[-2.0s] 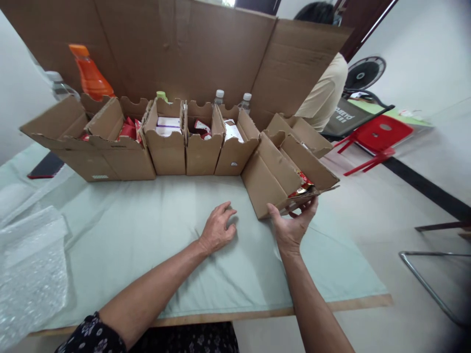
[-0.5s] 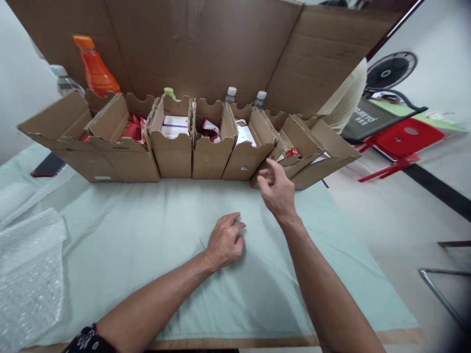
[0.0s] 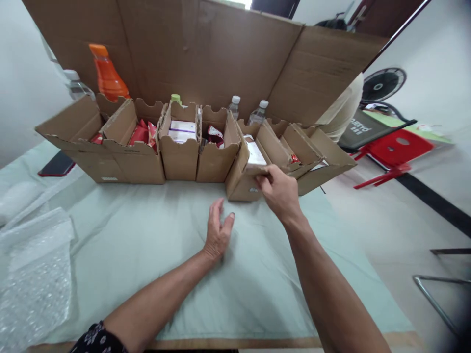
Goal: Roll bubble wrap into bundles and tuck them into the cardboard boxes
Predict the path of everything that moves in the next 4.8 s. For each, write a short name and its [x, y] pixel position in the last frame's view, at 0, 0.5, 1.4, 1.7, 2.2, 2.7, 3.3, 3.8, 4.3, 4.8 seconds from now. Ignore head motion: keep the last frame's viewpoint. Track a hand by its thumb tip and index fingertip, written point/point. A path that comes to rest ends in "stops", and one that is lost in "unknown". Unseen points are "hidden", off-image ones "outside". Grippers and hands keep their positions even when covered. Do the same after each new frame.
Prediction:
cardboard box with white carton: [250, 165] [304, 265] [201, 185] [204, 181] [205, 181] [200, 180] stops
bubble wrap sheet: [37, 275] [37, 275] [37, 275] [37, 275] [37, 275] [39, 263] [120, 253] [157, 251] [159, 252] [194, 245]
left hand: [229, 212]/[223, 199] [227, 210]/[230, 202] [169, 205]/[162, 184] [173, 208]/[165, 184] [151, 229]/[151, 211] [51, 275]/[51, 261] [128, 252]/[132, 249] [146, 256]/[156, 251] [140, 238]/[145, 238] [133, 242]/[130, 240]
right hand: [259, 176]/[256, 176] [372, 343]/[417, 316] [226, 207]/[231, 191] [225, 211]/[226, 204] [224, 214]/[226, 203] [224, 215]/[225, 204] [220, 240]/[219, 222] [181, 260]/[177, 246] [186, 256]/[183, 259] [248, 221]/[244, 214]

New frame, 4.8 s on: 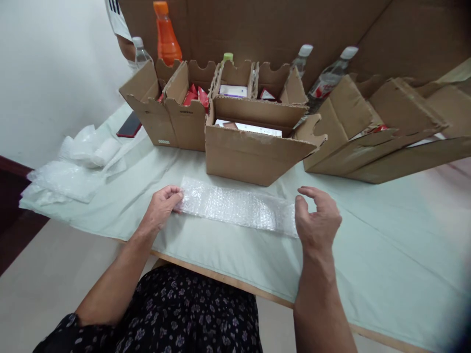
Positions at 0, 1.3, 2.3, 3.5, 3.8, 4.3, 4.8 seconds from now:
bubble wrap sheet: [237, 208] [235, 213] [230, 218] [236, 206] [231, 206] [231, 209] [235, 211]
left hand: [186, 194]/[182, 193] [189, 209]/[183, 208] [188, 199]/[183, 205] [189, 192]/[191, 198] [190, 193]/[191, 199] [189, 193]/[189, 200] [182, 196]/[183, 197]
right hand: [300, 197]/[296, 190] [251, 202]/[248, 206] [226, 227]/[225, 210] [294, 202]/[299, 199] [278, 202]/[281, 205] [283, 208]/[287, 215] [305, 217]/[310, 203]

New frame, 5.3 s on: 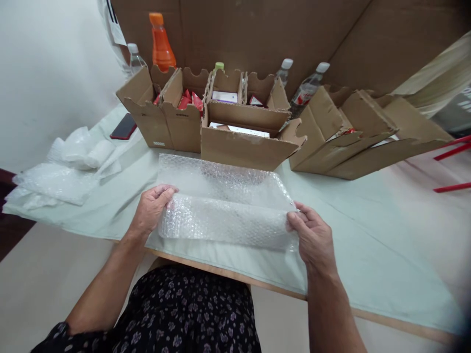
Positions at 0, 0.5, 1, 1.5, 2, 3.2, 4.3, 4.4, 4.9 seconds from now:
bubble wrap sheet: [224, 206] [224, 206] [230, 215] [227, 215] [228, 219] [236, 208] [200, 220] [200, 221] [186, 197]
left hand: [176, 191]/[178, 192] [177, 188]/[178, 187] [193, 197]/[186, 176] [230, 219]/[225, 196] [191, 205]/[186, 187] [191, 193]/[189, 195] [183, 165]/[183, 146] [190, 180]/[195, 167] [186, 227]/[197, 213]
right hand: [286, 211]/[290, 203] [291, 208]/[293, 196] [284, 215]/[297, 199] [227, 211]/[232, 192] [271, 217]/[279, 202] [283, 213]/[283, 214] [222, 257]/[220, 229] [222, 254]/[215, 233] [214, 219]/[205, 213]

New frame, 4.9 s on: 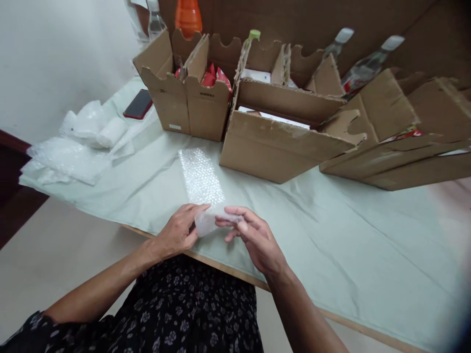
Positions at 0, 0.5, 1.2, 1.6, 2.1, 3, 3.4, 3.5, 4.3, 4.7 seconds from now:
bubble wrap sheet: [205, 191] [199, 189] [198, 190] [200, 191] [202, 191] [204, 198] [202, 198] [204, 200] [211, 201] [211, 200]
left hand: [200, 223]/[213, 210] [196, 219]/[204, 216] [203, 232]/[204, 222] [195, 224]/[198, 224] [193, 212]/[196, 206] [194, 210]/[194, 205] [194, 221]/[197, 209] [194, 222]/[197, 211] [201, 201]/[202, 195] [194, 210]/[193, 196]
right hand: [237, 222]/[225, 212] [218, 210]/[223, 186] [221, 222]/[209, 219] [220, 220]/[213, 210] [220, 216]/[218, 207] [218, 214]/[216, 205] [214, 220]/[207, 210] [215, 222]/[209, 213] [219, 222]/[215, 209] [222, 212]/[217, 204]

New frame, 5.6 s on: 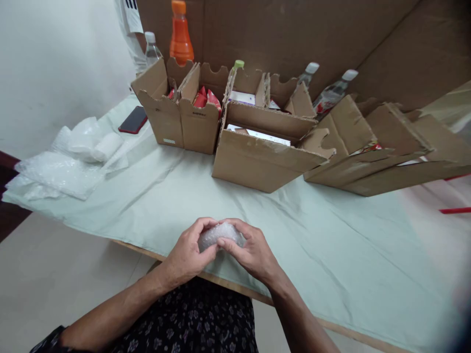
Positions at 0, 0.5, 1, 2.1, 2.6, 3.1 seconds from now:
cardboard box with white carton: [263, 150] [263, 150] [266, 151] [262, 149] [269, 148] [284, 170]
bubble wrap sheet: [221, 235] [241, 247] [342, 131] [298, 159] [299, 153] [327, 184]
left hand: [217, 243]/[218, 226] [221, 230]/[227, 210] [239, 146]/[247, 144] [237, 150]/[246, 153] [220, 151]/[212, 115] [238, 182]/[234, 167]
right hand: [218, 238]/[217, 226] [248, 245]/[247, 242] [340, 132]/[349, 122] [298, 156]/[292, 158] [364, 157]/[365, 152] [304, 196]/[297, 203]

